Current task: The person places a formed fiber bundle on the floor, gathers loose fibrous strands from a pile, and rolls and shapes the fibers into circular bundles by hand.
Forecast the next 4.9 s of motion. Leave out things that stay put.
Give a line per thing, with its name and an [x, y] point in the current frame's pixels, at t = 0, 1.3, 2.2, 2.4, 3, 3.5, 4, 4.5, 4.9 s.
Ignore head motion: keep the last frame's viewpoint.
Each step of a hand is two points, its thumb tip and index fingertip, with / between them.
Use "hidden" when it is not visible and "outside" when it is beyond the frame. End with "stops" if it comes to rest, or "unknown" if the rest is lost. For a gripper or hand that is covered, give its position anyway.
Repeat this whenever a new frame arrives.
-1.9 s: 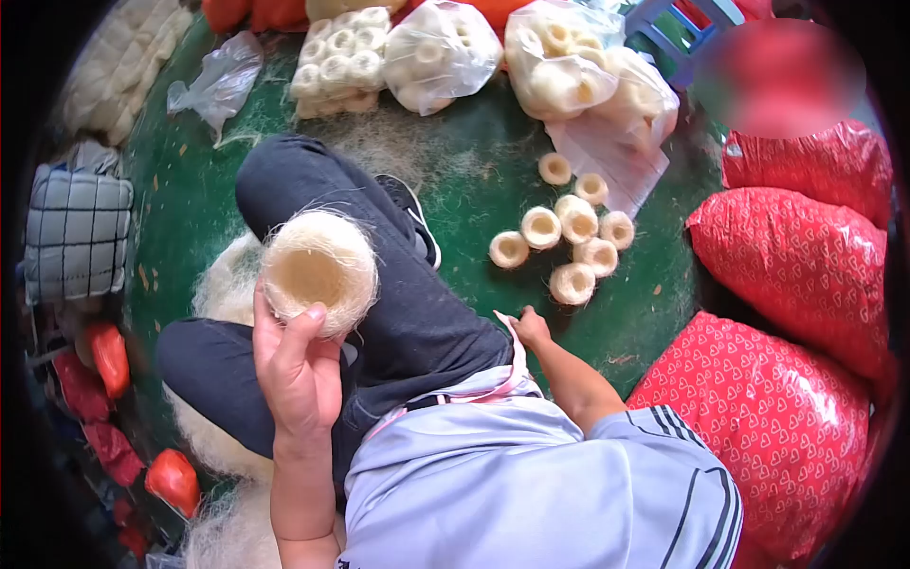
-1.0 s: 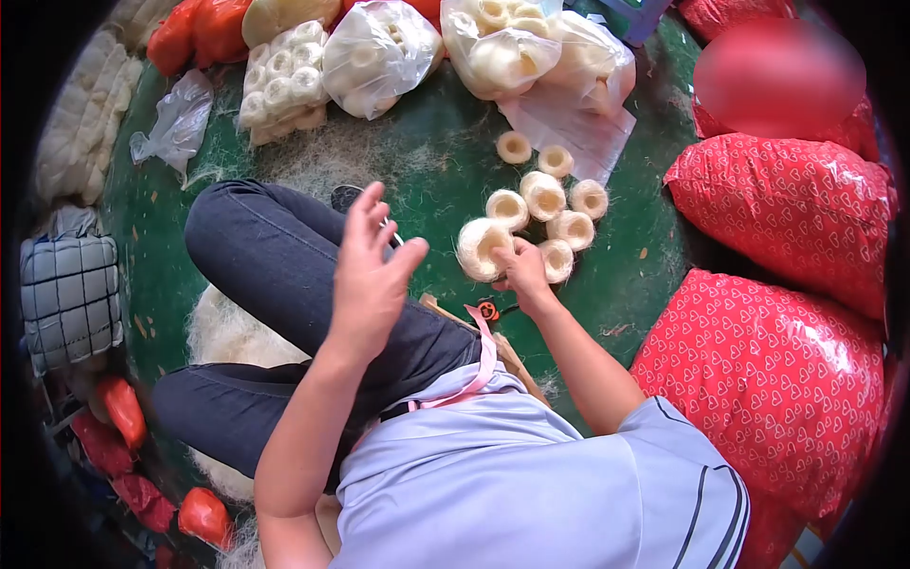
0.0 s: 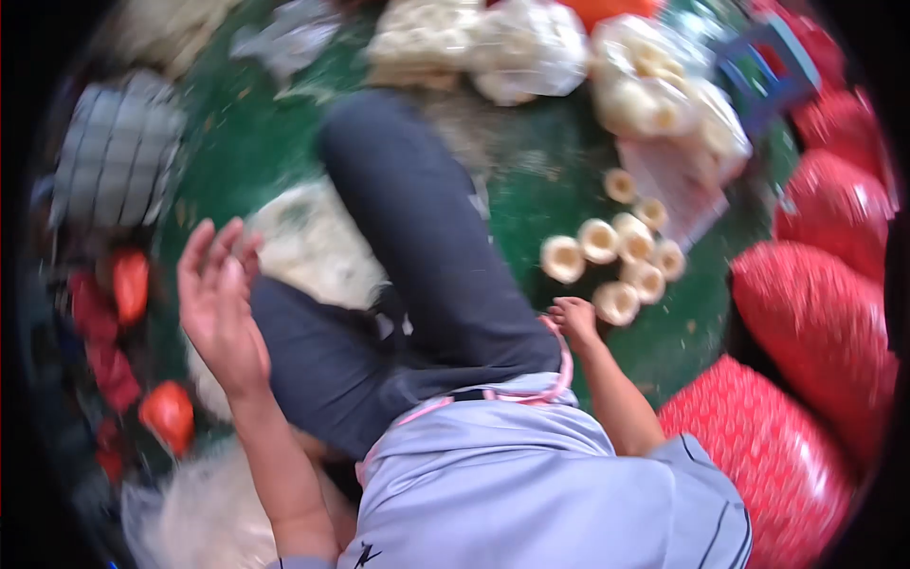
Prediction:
left hand: [226, 262]/[209, 222] [269, 229]/[275, 227] [269, 264]/[269, 272] [269, 261]/[271, 270] [224, 282]/[234, 282] [228, 283]/[237, 280] [237, 295]/[247, 292] [240, 309]/[249, 309] [240, 336]/[244, 334]
right hand: [557, 300]/[555, 300] [262, 195]/[266, 185] [284, 227]/[291, 213] [282, 228]/[289, 213] [242, 274]/[240, 267] [236, 264]/[234, 259] [288, 112]/[295, 109] [278, 234]/[276, 193] [294, 237]/[296, 205]

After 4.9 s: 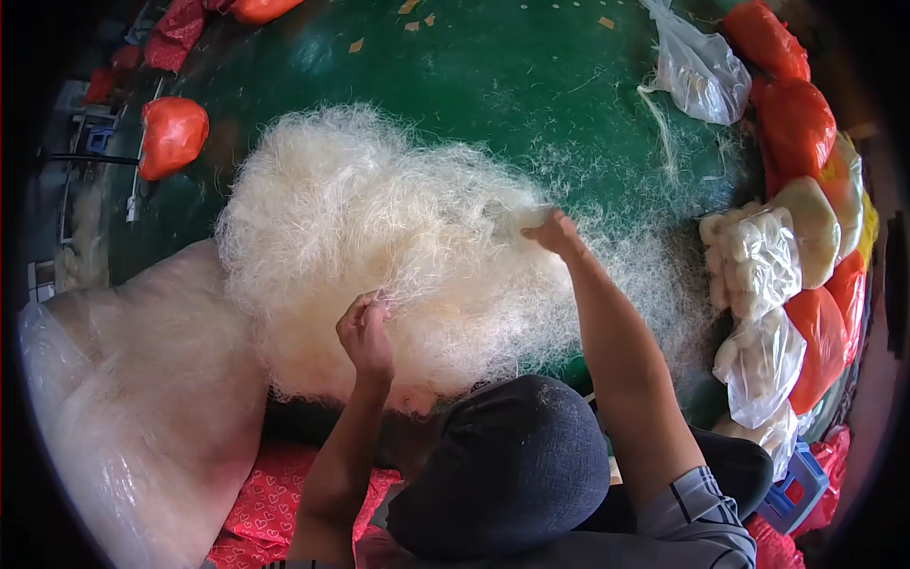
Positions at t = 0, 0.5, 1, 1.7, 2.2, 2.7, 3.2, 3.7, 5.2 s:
bunch of cream fibers: hidden [476, 212] [615, 156] [791, 183] [866, 263] hidden [785, 306] [811, 290] [748, 338]
left hand: [374, 305]/[383, 312] [443, 291]/[399, 247] [443, 252]/[439, 209] [597, 212]/[587, 211] [528, 206]/[505, 27] unknown
right hand: [515, 234]/[545, 201] [487, 235]/[496, 244] [700, 132]/[689, 142] unknown

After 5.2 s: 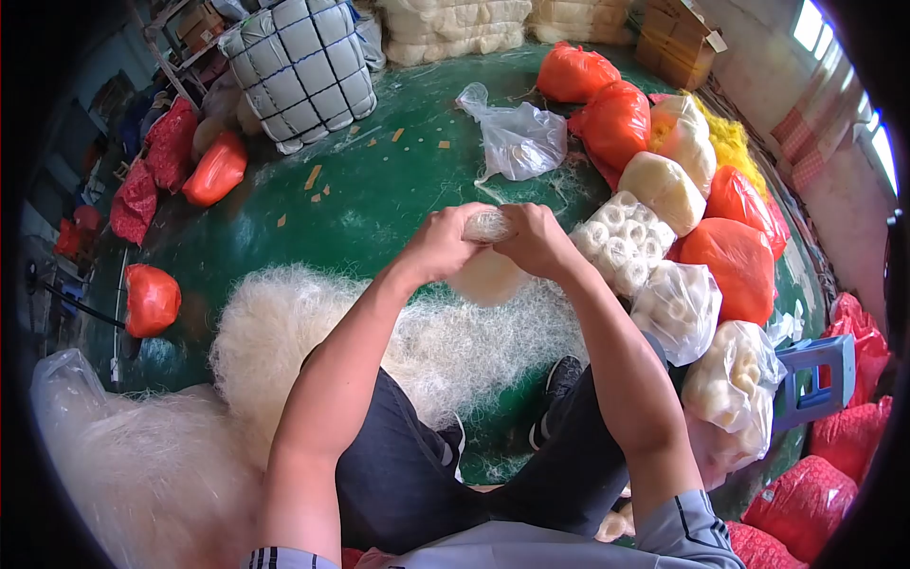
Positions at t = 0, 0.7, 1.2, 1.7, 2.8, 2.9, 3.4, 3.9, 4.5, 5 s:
left hand: [488, 242]/[492, 218] [479, 239]/[483, 227] [472, 246]/[474, 240] [467, 251]/[473, 241] [482, 238]/[486, 226] [483, 236]/[487, 224] [487, 232]/[484, 217] [484, 240]/[483, 229] [483, 247]/[488, 236] [486, 237]/[484, 227]

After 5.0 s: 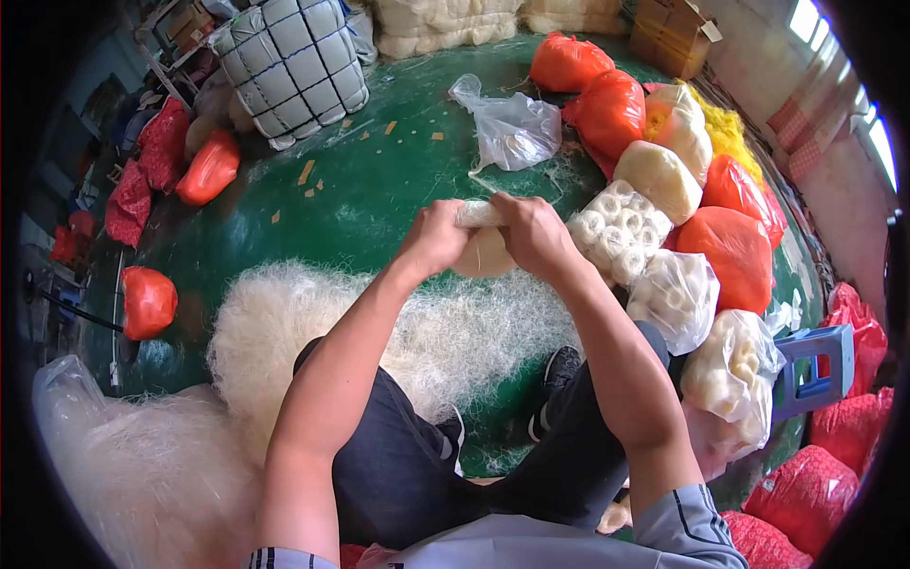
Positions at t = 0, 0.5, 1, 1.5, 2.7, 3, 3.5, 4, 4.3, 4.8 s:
bunch of cream fibers: [482, 239] [479, 245] [488, 255] [484, 252] [486, 250] [485, 248] [483, 249] [481, 256] [484, 262] [477, 253]
left hand: [480, 227]/[478, 218] [479, 230]/[481, 220] [482, 234]/[479, 225] [472, 235]/[472, 233] [478, 229]/[481, 221] [481, 237]/[481, 227] [485, 245]/[482, 233] [478, 245]/[480, 232] stops

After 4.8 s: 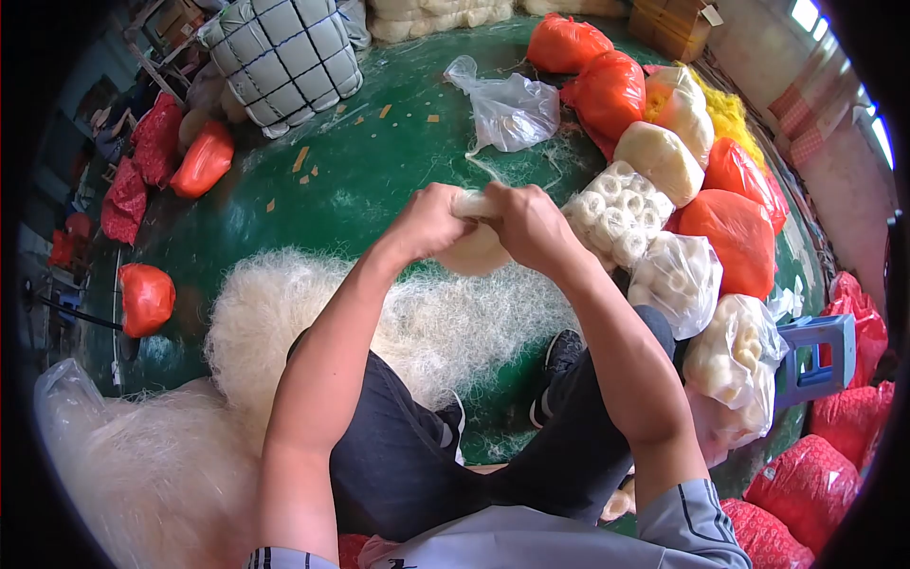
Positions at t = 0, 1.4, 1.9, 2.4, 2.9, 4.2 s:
bunch of cream fibers: [473, 235] [478, 219] [478, 226] [481, 212] [480, 244] [478, 240]
left hand: [473, 225]/[477, 217] [471, 207]/[474, 198] [472, 209]/[478, 203] [471, 200]/[474, 192] [477, 213]/[482, 205] [475, 224]/[488, 221]
right hand: [495, 215]/[496, 205] [495, 210]/[498, 195] [491, 207]/[497, 191] [495, 197]/[504, 185] [480, 223]/[487, 205] [485, 224]/[485, 201]

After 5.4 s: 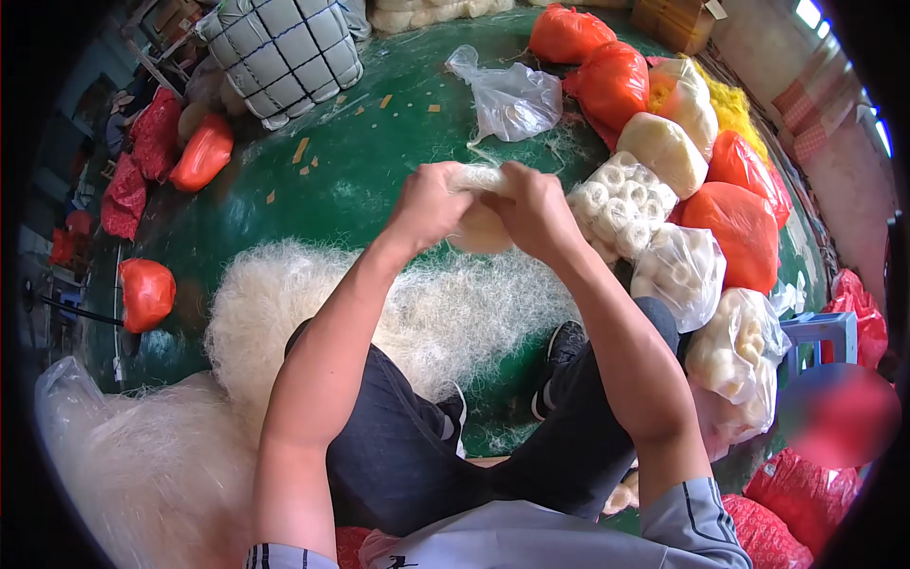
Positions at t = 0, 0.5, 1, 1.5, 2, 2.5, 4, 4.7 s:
bunch of cream fibers: [479, 212] [482, 213] [486, 231] [481, 213] [483, 215] [484, 205] [481, 197] [469, 199]
left hand: [472, 194]/[483, 184] [473, 198]/[485, 185] [478, 200]/[485, 192] [471, 192]/[482, 182] [472, 194]/[483, 183] [481, 195]/[492, 173] [473, 177]/[487, 165] [426, 139]/[485, 141]
right hand: [499, 204]/[503, 191] [495, 194]/[502, 185] [491, 205]/[497, 195] [497, 201]/[501, 188] [498, 197]/[504, 185] [501, 197]/[508, 183] [486, 198]/[491, 182] [494, 188]/[515, 120]

